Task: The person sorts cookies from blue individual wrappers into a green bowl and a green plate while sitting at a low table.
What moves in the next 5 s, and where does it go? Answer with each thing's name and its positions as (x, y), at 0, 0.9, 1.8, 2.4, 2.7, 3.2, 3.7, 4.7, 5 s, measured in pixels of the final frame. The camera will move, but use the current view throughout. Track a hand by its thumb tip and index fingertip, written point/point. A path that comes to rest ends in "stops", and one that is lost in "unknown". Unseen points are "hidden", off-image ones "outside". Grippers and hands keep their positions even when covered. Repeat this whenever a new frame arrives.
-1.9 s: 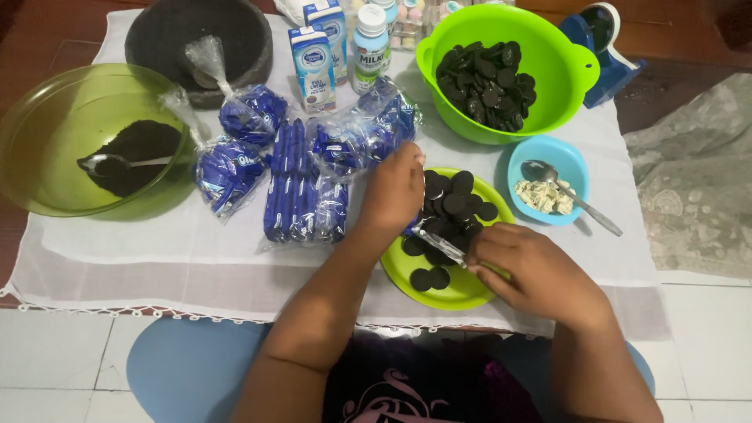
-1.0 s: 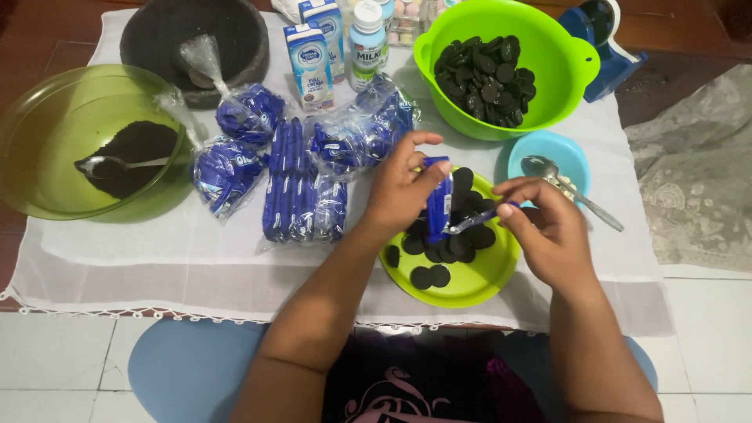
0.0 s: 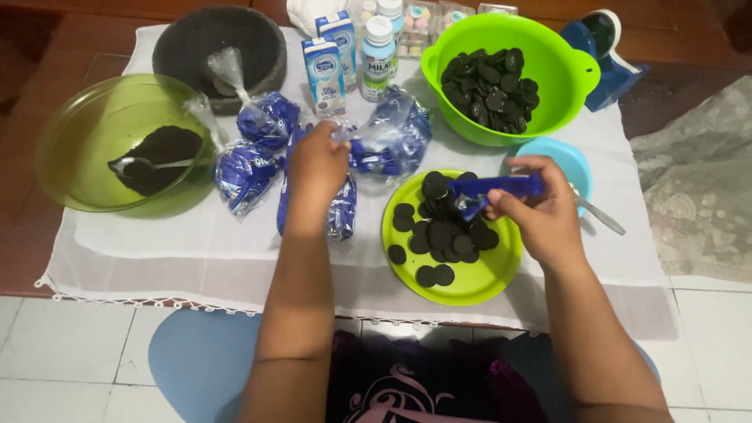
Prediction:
torn blue cookie wrapper: (489, 190) (412, 126) hidden hidden hidden hidden hidden hidden hidden
clear plastic bag of empty blue wrappers: (388, 139) (411, 132) (409, 129) (407, 142) (410, 150) (403, 155) (405, 160) (400, 135) (402, 148)
left hand: (346, 147)/(341, 132) (390, 141)/(384, 120) (420, 176)/(398, 114) (403, 167)/(402, 141) (421, 177)/(406, 137) (407, 164)/(405, 136) (411, 142)/(403, 136) (380, 122)/(376, 109) (395, 138)/(393, 136)
right hand: (490, 195)/(509, 165) (421, 160)/(412, 155) (400, 171)/(401, 154) (412, 177)/(408, 139) (396, 198)/(401, 175) (416, 179)/(409, 159) (415, 167)/(409, 155) (424, 101)/(425, 97) (409, 123)/(413, 121)

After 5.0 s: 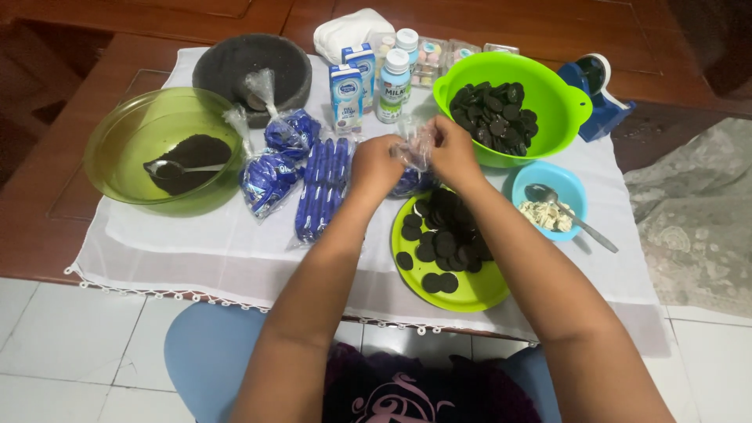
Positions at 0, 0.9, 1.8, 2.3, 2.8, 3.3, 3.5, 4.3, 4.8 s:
clear plastic bag of empty blue wrappers: (412, 165) (418, 171) (416, 168) (430, 153) (415, 155) (432, 176) (439, 170) (401, 153) (441, 198)
left hand: (408, 154)/(407, 152) (406, 155)/(407, 153) (407, 162)/(401, 150) (418, 122)/(414, 128) (420, 142)/(408, 131) (446, 170)/(425, 148) (428, 158)/(432, 159) (382, 111)/(388, 115) (453, 175)/(446, 170)
right hand: (421, 142)/(425, 140) (421, 157)/(423, 157) (421, 160)/(424, 163) (441, 123)/(444, 103) (479, 94)/(471, 74) (430, 113)/(461, 111) (441, 79)/(460, 96) (418, 162)/(429, 125) (460, 89)/(464, 101)

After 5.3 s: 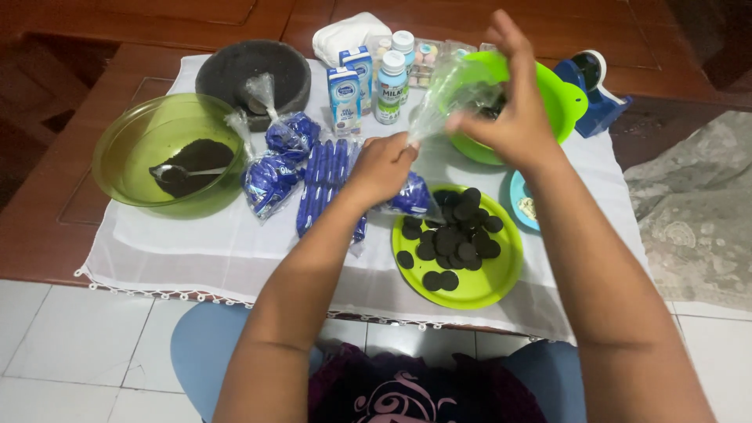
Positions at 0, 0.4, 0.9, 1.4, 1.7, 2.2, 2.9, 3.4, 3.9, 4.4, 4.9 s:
clear plastic bag of empty blue wrappers: (409, 188) (397, 198) (412, 210) (409, 128) (423, 158) (430, 162) (429, 175) (435, 182) (437, 189) (438, 184) (432, 156)
left hand: (414, 144)/(407, 160) (415, 143)/(408, 169) (452, 183)/(447, 120) (403, 107)/(406, 105) (415, 123)/(421, 117) (422, 149)/(422, 144) (426, 136)/(425, 139) (439, 152)/(439, 138) (421, 160)/(436, 132) (435, 152)/(437, 158) (448, 167)/(445, 114)
right hand: (445, 121)/(497, 17) (478, 146)/(466, 146) (434, 124)/(436, 131) (425, 134)/(422, 120) (439, 125)/(432, 112) (437, 135)/(443, 122) (442, 153)/(451, 136) (445, 155)/(451, 122) (448, 153)/(445, 148) (435, 170)/(454, 162) (453, 142)/(455, 134)

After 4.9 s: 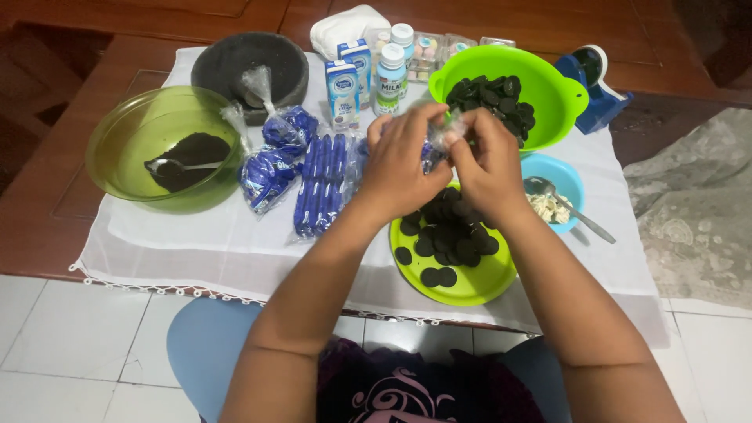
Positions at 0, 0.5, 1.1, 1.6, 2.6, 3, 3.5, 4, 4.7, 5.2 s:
clear plastic bag of empty blue wrappers: (431, 153) (429, 176) (297, 180) (286, 153) (309, 141) stops
clear multipack of blue cookie packets: (327, 184) (327, 184) (327, 197) (343, 167) (392, 129) (385, 143) (457, 151) (395, 156) (389, 164) (386, 162)
left hand: (448, 164)/(445, 110) (425, 176)/(420, 162) (303, 125)/(301, 127) (272, 115)/(267, 120) (391, 165)/(370, 130) (384, 184)/(363, 142) (430, 209)/(413, 141) (395, 137)/(403, 125) (408, 136)/(415, 121) (405, 132)/(408, 122)
right hand: (453, 139)/(455, 130) (465, 185)/(482, 188) (365, 168)/(383, 166) (376, 146)/(375, 157) (441, 119)/(442, 133) (484, 193)/(483, 189) (481, 143)/(490, 122) (418, 133)/(423, 103) (432, 121)/(432, 115) (422, 117)/(426, 107)

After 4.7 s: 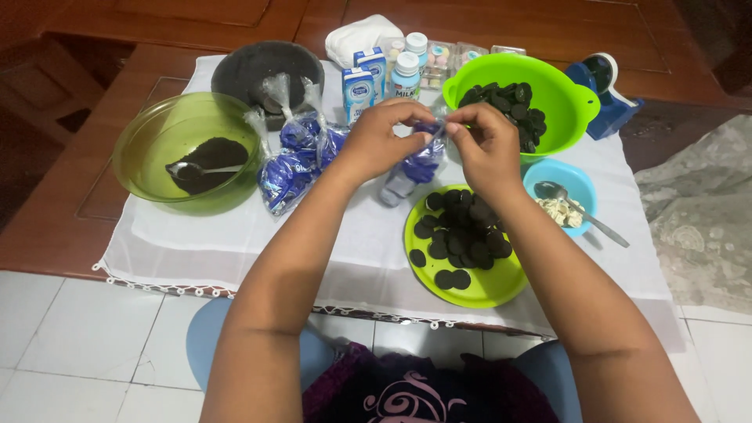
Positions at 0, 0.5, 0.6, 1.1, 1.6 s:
left hand: (427, 138)/(434, 123) (424, 134)/(427, 124) (425, 138)/(425, 131) (424, 127)/(423, 127) (379, 106)/(382, 101)
right hand: (450, 123)/(450, 118) (440, 120)/(443, 110) (435, 122)/(439, 113) (430, 132)/(434, 129) (464, 129)/(463, 131)

